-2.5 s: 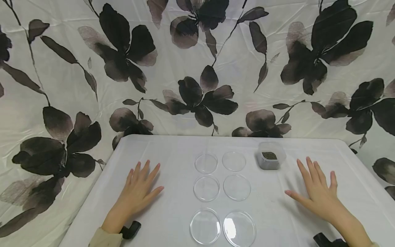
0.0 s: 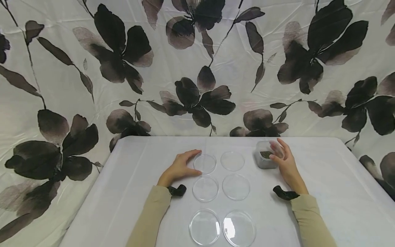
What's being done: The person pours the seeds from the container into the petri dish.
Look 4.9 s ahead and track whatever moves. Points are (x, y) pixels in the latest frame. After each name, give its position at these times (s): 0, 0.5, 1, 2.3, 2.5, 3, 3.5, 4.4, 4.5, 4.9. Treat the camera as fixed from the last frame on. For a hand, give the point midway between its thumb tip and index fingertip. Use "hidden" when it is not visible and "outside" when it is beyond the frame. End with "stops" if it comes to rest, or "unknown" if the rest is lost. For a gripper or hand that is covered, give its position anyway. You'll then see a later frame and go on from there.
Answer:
clear plastic seed container: (268, 154) (269, 155) (268, 155) (259, 141) (256, 139) (247, 137) (236, 135) (223, 136) (223, 136) (220, 139)
right hand: (267, 145) (264, 151) (262, 152) (254, 142) (251, 140) (243, 136) (232, 134) (218, 135) (219, 136) (216, 138)

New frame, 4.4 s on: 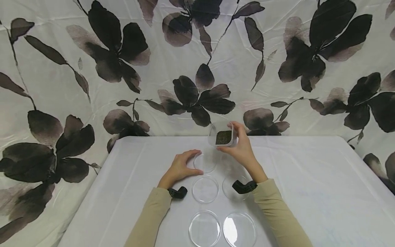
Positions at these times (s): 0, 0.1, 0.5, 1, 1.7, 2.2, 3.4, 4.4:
clear plastic seed container: (223, 135) (222, 136) (219, 139) (217, 142) (214, 146) (212, 148) stops
right hand: (218, 135) (218, 135) (215, 138) (212, 141) (208, 144) stops

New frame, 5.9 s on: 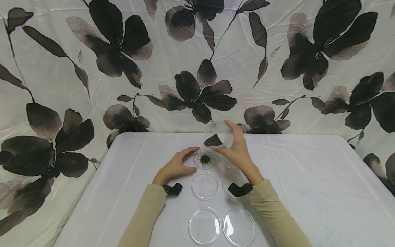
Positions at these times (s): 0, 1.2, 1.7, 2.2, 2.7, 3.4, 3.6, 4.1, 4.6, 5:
clear plastic seed container: (218, 136) (223, 144) (221, 156) (218, 163) (218, 163) (219, 164) (218, 164) (217, 167) (214, 170) (214, 170)
left hand: (192, 158) (189, 182) (194, 184) stops
right hand: (213, 134) (220, 143) (217, 155) (213, 161) (214, 160) (215, 160) (215, 161) (213, 163) (208, 166) (209, 165)

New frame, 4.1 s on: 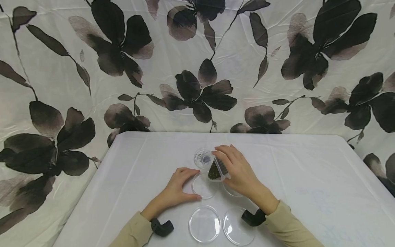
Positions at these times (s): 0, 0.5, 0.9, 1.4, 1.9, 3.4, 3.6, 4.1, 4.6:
clear plastic seed container: (217, 166) (214, 169) (214, 169) (213, 169) (213, 169) (214, 166) (214, 165) (219, 166) (223, 177)
left hand: (194, 183) (194, 183) (194, 183) (194, 183) (195, 183) (194, 183) (192, 182) (184, 190) (186, 210)
right hand: (214, 162) (208, 165) (210, 164) (208, 165) (209, 164) (212, 161) (212, 161) (216, 161) (220, 170)

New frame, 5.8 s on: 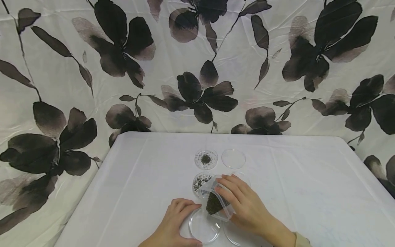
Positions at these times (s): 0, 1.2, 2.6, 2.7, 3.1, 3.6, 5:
clear plastic seed container: (218, 200) (211, 207) (218, 199) (220, 198) (222, 192) (235, 173) (270, 149)
right hand: (214, 194) (208, 202) (214, 194) (213, 195) (217, 190) (232, 172) (265, 145)

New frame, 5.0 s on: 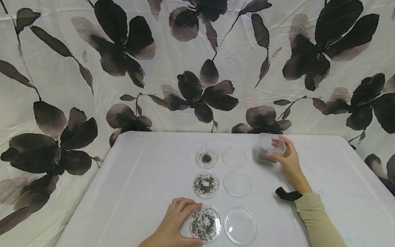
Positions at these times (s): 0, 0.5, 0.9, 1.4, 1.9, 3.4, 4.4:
left hand: (197, 221) (197, 221) (197, 221) (196, 218) (183, 195) (194, 154) (199, 156)
right hand: (266, 144) (268, 147) (268, 148) (269, 146) (272, 138) (225, 151) (227, 155)

